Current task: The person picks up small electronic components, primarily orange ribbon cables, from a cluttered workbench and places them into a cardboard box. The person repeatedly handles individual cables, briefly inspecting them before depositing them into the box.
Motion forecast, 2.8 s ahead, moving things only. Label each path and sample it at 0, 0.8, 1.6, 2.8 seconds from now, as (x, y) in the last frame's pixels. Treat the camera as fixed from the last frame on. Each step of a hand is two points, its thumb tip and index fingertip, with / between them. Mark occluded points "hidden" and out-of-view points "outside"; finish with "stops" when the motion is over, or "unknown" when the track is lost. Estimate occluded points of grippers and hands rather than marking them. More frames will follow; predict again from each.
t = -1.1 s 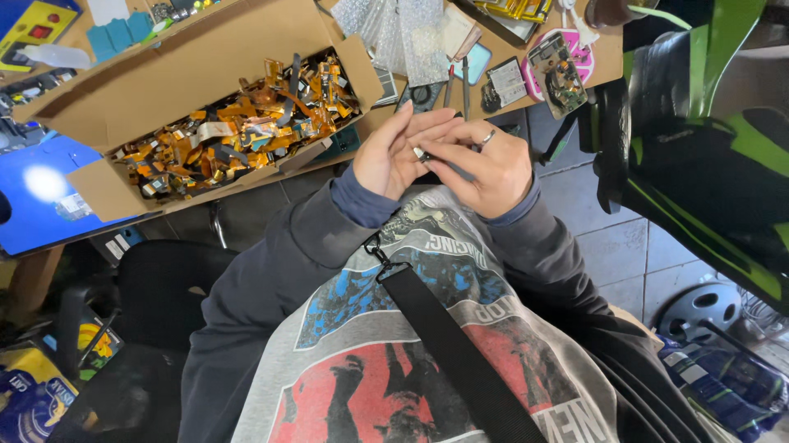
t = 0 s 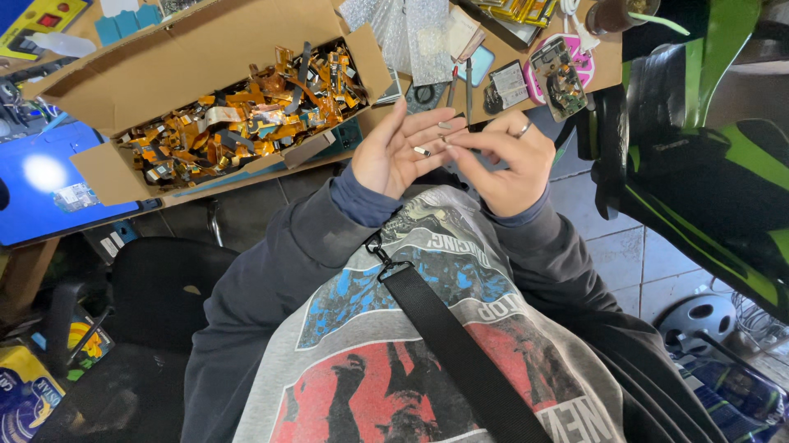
small silver and black component: (422, 150) (437, 145) (458, 121) hidden
tiny thin metallic component: (444, 126) (441, 127) (428, 130) hidden
left hand: (399, 99)/(451, 112) (387, 101)/(447, 113) (389, 109)/(436, 117) (382, 149)/(387, 146)
right hand: (450, 143)/(454, 136) (443, 147)/(443, 143) (466, 120)/(461, 127) (376, 166)/(376, 149)

